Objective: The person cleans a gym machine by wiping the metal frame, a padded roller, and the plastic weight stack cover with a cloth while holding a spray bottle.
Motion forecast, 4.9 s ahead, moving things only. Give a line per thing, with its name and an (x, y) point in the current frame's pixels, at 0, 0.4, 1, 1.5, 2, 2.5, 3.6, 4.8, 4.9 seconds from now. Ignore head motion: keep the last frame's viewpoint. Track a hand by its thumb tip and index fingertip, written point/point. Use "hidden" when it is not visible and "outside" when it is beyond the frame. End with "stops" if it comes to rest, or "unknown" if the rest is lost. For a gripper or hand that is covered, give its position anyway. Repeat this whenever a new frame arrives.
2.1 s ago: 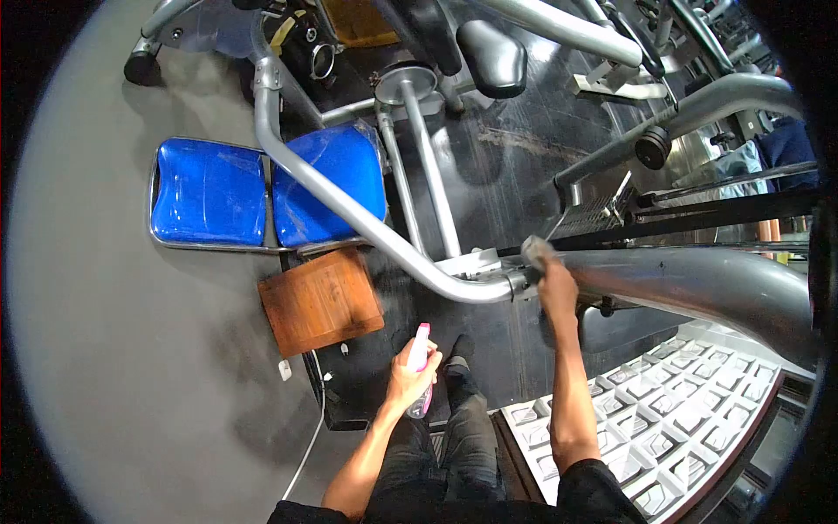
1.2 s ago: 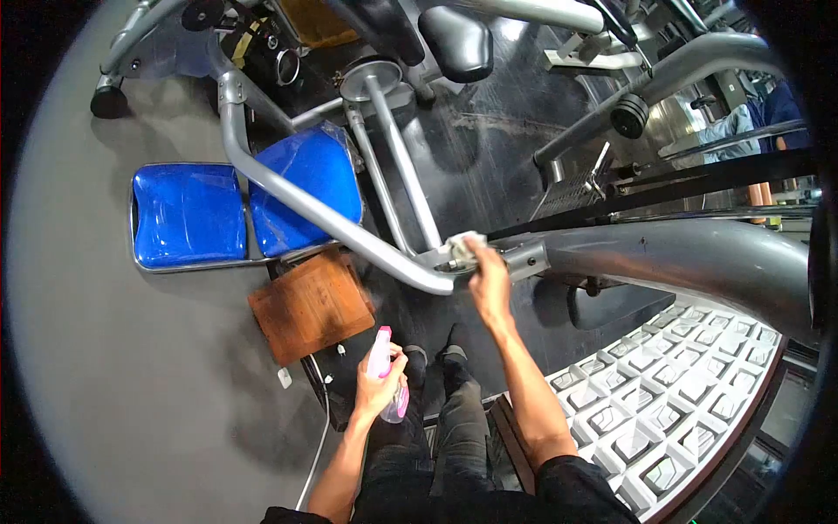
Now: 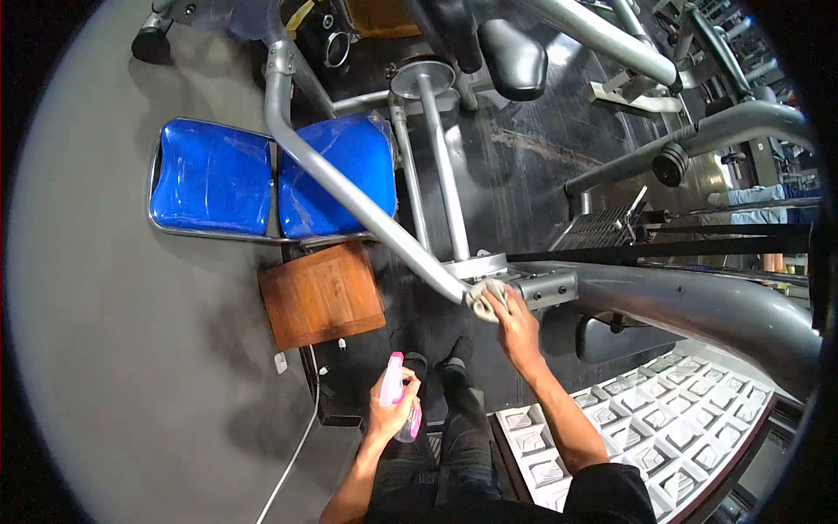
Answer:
pink spray bottle: (398, 394) (403, 393) (382, 383) (380, 378) (398, 387) (421, 392) (398, 387) (378, 389) (375, 391)
off-white cleaning cloth: (486, 299) (448, 263) (433, 241) (435, 244) (553, 260) (552, 271) (568, 310) (469, 309) (505, 323)
left hand: (414, 379)/(411, 374) (422, 380)/(419, 375) (401, 370)/(398, 364) (399, 368)/(396, 362) (418, 378)/(415, 372) (441, 384)/(438, 376) (417, 374)/(413, 368) (397, 377)/(393, 371) (395, 379)/(391, 373)
right hand: (506, 314)/(488, 289) (463, 277)/(456, 255) (439, 248)/(439, 242) (442, 254)/(441, 242) (552, 265)/(552, 266) (565, 280)/(556, 264) (548, 324)/(561, 309) (475, 307)/(466, 296) (513, 324)/(506, 312)

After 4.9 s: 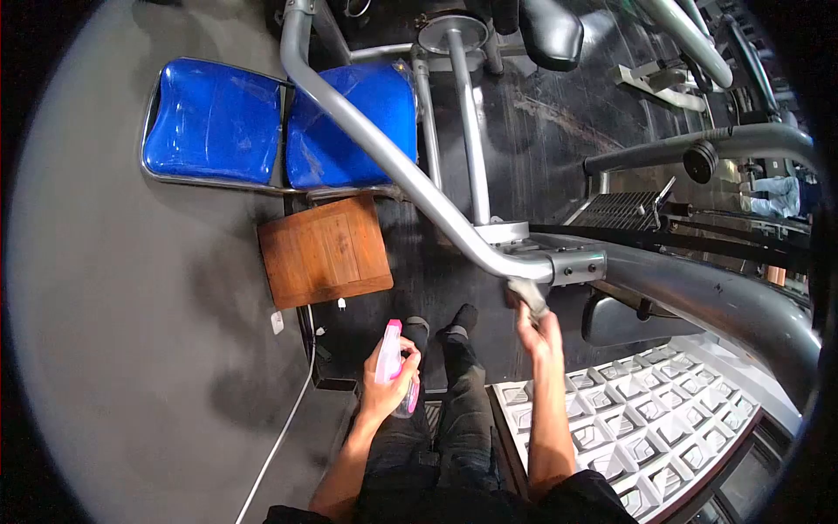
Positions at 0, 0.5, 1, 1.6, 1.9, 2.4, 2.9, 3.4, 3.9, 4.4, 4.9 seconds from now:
pink spray bottle: (394, 365) (398, 369) (392, 364) (414, 349) (444, 334) (442, 335) (440, 327) (448, 337) (419, 359) (398, 379) (418, 387)
off-white cleaning cloth: (528, 296) (487, 254) (393, 168) (468, 213) (450, 190) (439, 180) (467, 214) (504, 244) (486, 222) (417, 209) (402, 175)
left hand: (417, 352)/(412, 346) (422, 360)/(417, 351) (415, 352)/(408, 344) (432, 342)/(427, 334) (465, 321)/(460, 318) (462, 322)/(454, 315) (465, 318)/(452, 304) (472, 325)/(461, 314) (436, 345)/(424, 334) (410, 361)/(399, 353) (428, 372)/(417, 367)
right hand: (536, 298)/(529, 284) (500, 278)/(479, 255) (408, 182)/(385, 159) (479, 222)/(472, 199) (457, 199)/(451, 185) (440, 186)/(436, 177) (459, 211)/(453, 208) (497, 243)/(497, 236) (483, 227)/(483, 210) (436, 224)/(425, 229) (416, 209)/(415, 205)

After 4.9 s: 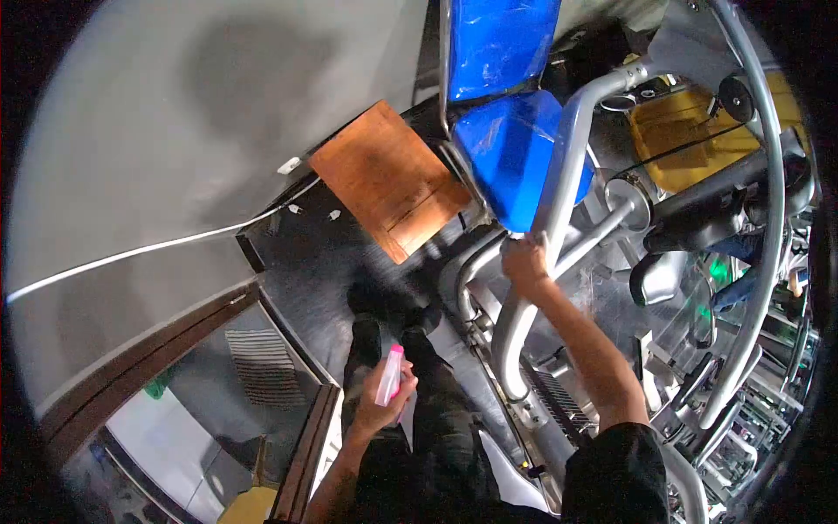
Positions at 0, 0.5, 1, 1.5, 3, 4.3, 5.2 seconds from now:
pink spray bottle: (390, 380) (393, 384) (399, 385) (422, 384) (453, 363) (495, 348) (549, 280)
off-white cleaning cloth: (530, 241) (531, 233) (530, 257) (525, 270) (557, 240) (559, 256) (559, 254)
left hand: (413, 379)/(408, 366) (417, 385)/(413, 370) (423, 386)/(420, 372) (445, 386)/(443, 371) (476, 370)/(475, 353) (517, 340)/(516, 331) (569, 270)/(562, 267)
right hand: (508, 266)/(510, 263) (513, 249)/(516, 245) (512, 285)/(513, 278) (532, 295)/(519, 271) (546, 258)/(578, 232) (549, 272)/(579, 253) (550, 268)/(577, 253)

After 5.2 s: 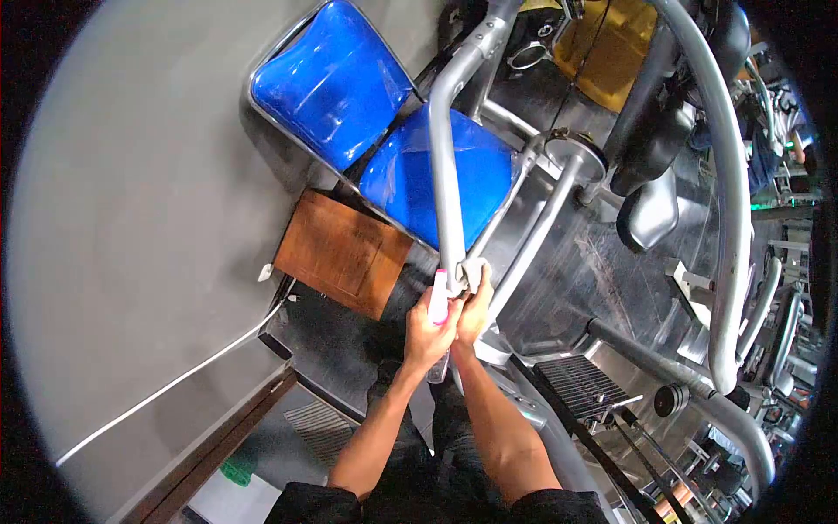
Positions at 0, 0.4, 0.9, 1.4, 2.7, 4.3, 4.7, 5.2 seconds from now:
pink spray bottle: (439, 317) (435, 324) (379, 340) (356, 322) (376, 318) (319, 333) (322, 337) (333, 339)
off-white cleaning cloth: (470, 274) (471, 274) (453, 252) (448, 263) (457, 142) (448, 152) (462, 323) (448, 164)
left hand: (457, 299)/(453, 297) (457, 312)/(451, 307) (403, 335)/(397, 324) (381, 321)/(378, 306) (400, 318)/(397, 303) (339, 328)/(332, 317) (341, 331)/(334, 321) (352, 334)/(347, 322)
right hand: (468, 290)/(488, 264) (470, 287)/(491, 264) (452, 274)/(452, 233) (458, 289)/(449, 249) (457, 142)/(463, 128) (443, 191)/(442, 182) (457, 337)/(464, 335) (435, 214)/(437, 209)

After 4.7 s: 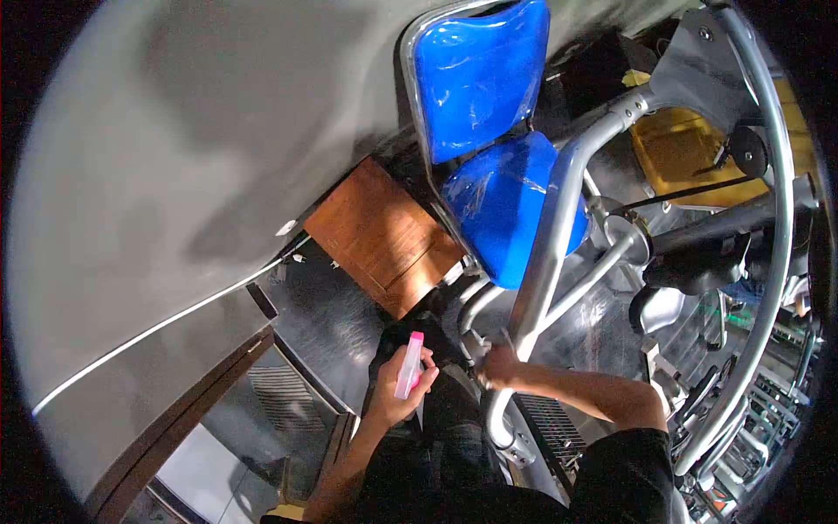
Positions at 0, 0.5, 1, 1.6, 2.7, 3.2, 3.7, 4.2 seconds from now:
pink spray bottle: (410, 368) (420, 372) (418, 372) (408, 370) (441, 361) (458, 368) (469, 366) (440, 372)
off-white cleaning cloth: (495, 356) (550, 214) (536, 237) (518, 286) (591, 244) (564, 235) (572, 222) (576, 226)
left hand: (435, 368)/(429, 355) (445, 373)/(440, 357) (443, 372)/(438, 356) (430, 370)/(425, 352) (466, 361)/(461, 345) (482, 368)/(480, 355) (494, 364)/(490, 351) (463, 374)/(461, 358)
right hand: (487, 368)/(492, 367) (519, 254)/(521, 250) (515, 265)/(516, 258) (517, 307)/(514, 300) (579, 261)/(603, 238) (561, 250)/(581, 221) (561, 226)/(580, 214) (567, 232)/(585, 216)

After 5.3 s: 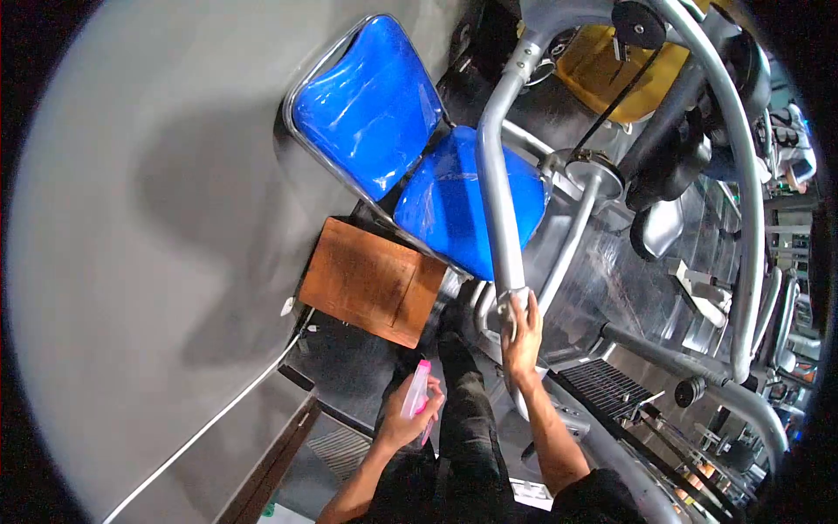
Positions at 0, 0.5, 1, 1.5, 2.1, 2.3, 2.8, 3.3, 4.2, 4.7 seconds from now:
pink spray bottle: (418, 397) (383, 391) (397, 350) (421, 300) (416, 282) (426, 275) (433, 257) (425, 271) (458, 239) (419, 256)
off-white cleaning cloth: (512, 308) (504, 233) (516, 276) (490, 115) (484, 143) (493, 180) (518, 63) (513, 195) (521, 196) (509, 172)
left hand: (439, 393)/(435, 380) (408, 387)/(405, 372) (424, 347)/(422, 329) (445, 296)/(441, 281) (440, 275)/(433, 262) (452, 271)/(446, 257) (457, 247)/(450, 239) (447, 260)/(441, 252) (483, 234)/(476, 222) (440, 252)/(435, 242)
right hand: (509, 326)/(515, 293) (499, 249)/(513, 220) (511, 289)/(520, 260) (486, 131)/(486, 103) (490, 166)/(479, 141) (497, 185)/(489, 180) (511, 72)/(512, 57) (511, 195)/(507, 188) (532, 184)/(522, 184) (511, 173)/(514, 169)

